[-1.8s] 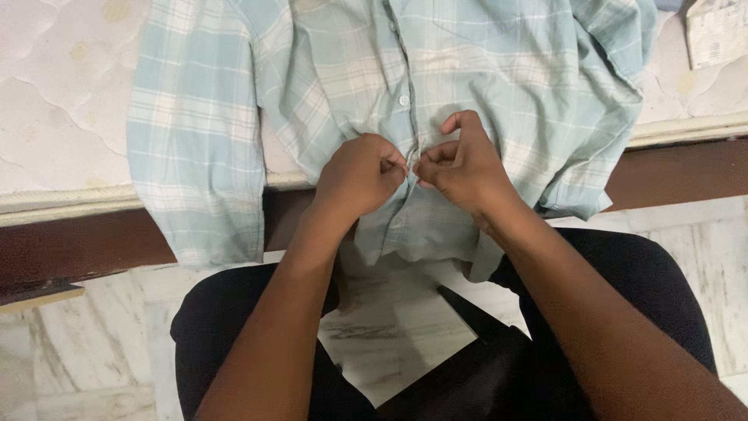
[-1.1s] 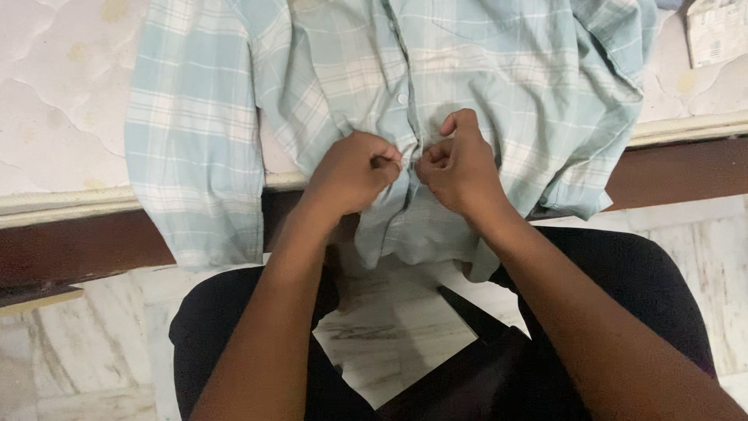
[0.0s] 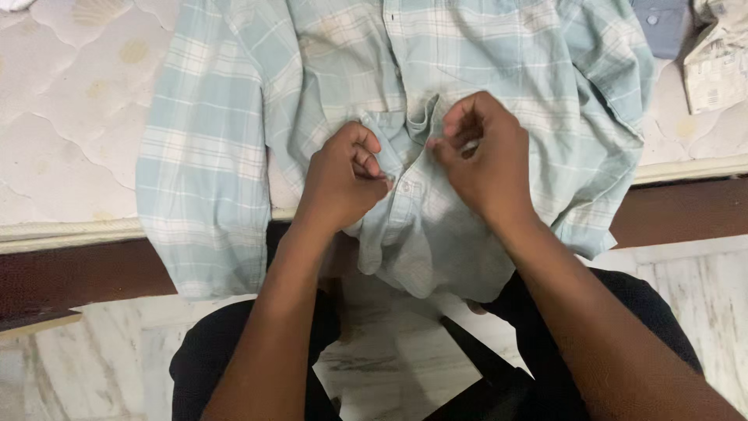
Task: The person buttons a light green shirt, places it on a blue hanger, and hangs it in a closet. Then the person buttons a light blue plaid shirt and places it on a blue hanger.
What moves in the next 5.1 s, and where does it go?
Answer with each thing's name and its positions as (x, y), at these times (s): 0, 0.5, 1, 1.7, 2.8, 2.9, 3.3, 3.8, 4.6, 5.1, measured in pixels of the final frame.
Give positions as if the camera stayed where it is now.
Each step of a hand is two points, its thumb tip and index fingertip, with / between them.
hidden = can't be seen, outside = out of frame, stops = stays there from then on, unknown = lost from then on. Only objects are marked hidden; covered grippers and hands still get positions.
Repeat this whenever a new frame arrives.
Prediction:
light green plaid shirt: (403, 82) (405, 83) (405, 85) (401, 84) (407, 90) (409, 89) (410, 88) (403, 86) (382, 91) (382, 91)
left hand: (390, 184)/(376, 154) (379, 179)/(382, 162) (389, 188)/(384, 176) (405, 190)/(400, 187) (400, 194)/(399, 189) (401, 196)/(398, 190) (402, 198)/(400, 188) (383, 194)/(372, 197) (302, 95)/(276, 90) outside
right hand: (430, 143)/(449, 128) (399, 196)/(413, 184) (406, 189)/(414, 171) (416, 186)/(429, 158) (416, 183)/(446, 146) (415, 183)/(445, 145) (416, 183)/(437, 154) (470, 176)/(479, 169) (396, 119)/(413, 69) (358, 17)/outside

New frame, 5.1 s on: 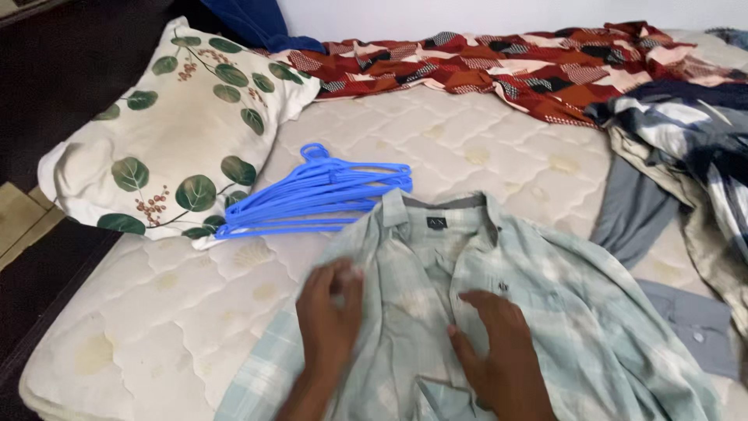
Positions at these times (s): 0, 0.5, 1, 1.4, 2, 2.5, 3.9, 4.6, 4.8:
light green plaid shirt: (462, 339) (462, 339) (455, 303) (470, 317) (479, 355) (471, 353) (452, 366) (458, 369) (458, 367)
blue plastic hanger: (318, 181) (320, 179) (309, 159) (313, 125) (378, 223) (405, 226) (437, 236) (448, 235) (447, 241)
left hand: (357, 274)/(348, 264) (312, 189)/(307, 180) (288, 180)/(292, 178) (321, 186)/(328, 179) (395, 255)/(402, 249) (426, 250)/(432, 246) (403, 280)/(384, 278) (334, 247)/(328, 241) (312, 236)/(312, 231)
right hand: (452, 329)/(464, 296) (426, 303)/(429, 270) (428, 326)/(438, 308) (451, 344)/(458, 331) (529, 348)/(550, 334) (522, 331)/(526, 320) (429, 275)/(430, 267) (438, 262)/(437, 256) (439, 281)/(435, 275)

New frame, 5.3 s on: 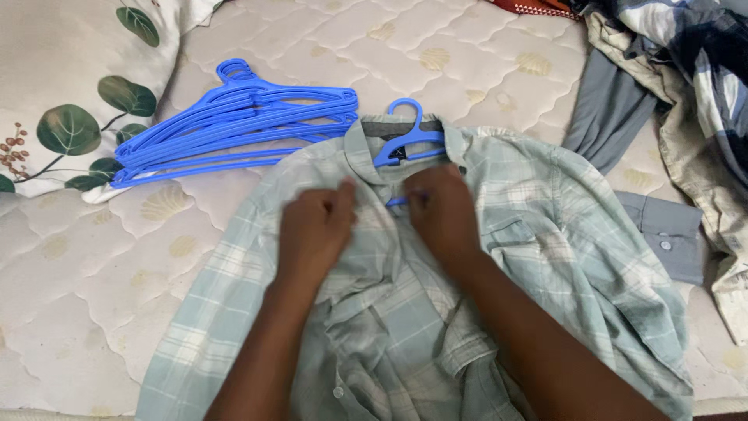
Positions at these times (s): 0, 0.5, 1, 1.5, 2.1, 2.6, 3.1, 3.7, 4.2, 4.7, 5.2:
light green plaid shirt: (409, 298) (406, 287) (437, 292) hidden hidden hidden hidden outside (442, 380) (447, 364) (447, 357)
blue plastic hanger: (411, 154) (411, 151) (421, 101) hidden hidden hidden hidden (435, 233) (420, 227) stops
left hand: (349, 187)/(345, 214) (354, 166)/(341, 158) (328, 150)/(320, 129) outside/(180, 99) unknown
right hand: (411, 191)/(410, 190) (452, 155)/(456, 130) (477, 128)/(490, 98) outside unknown

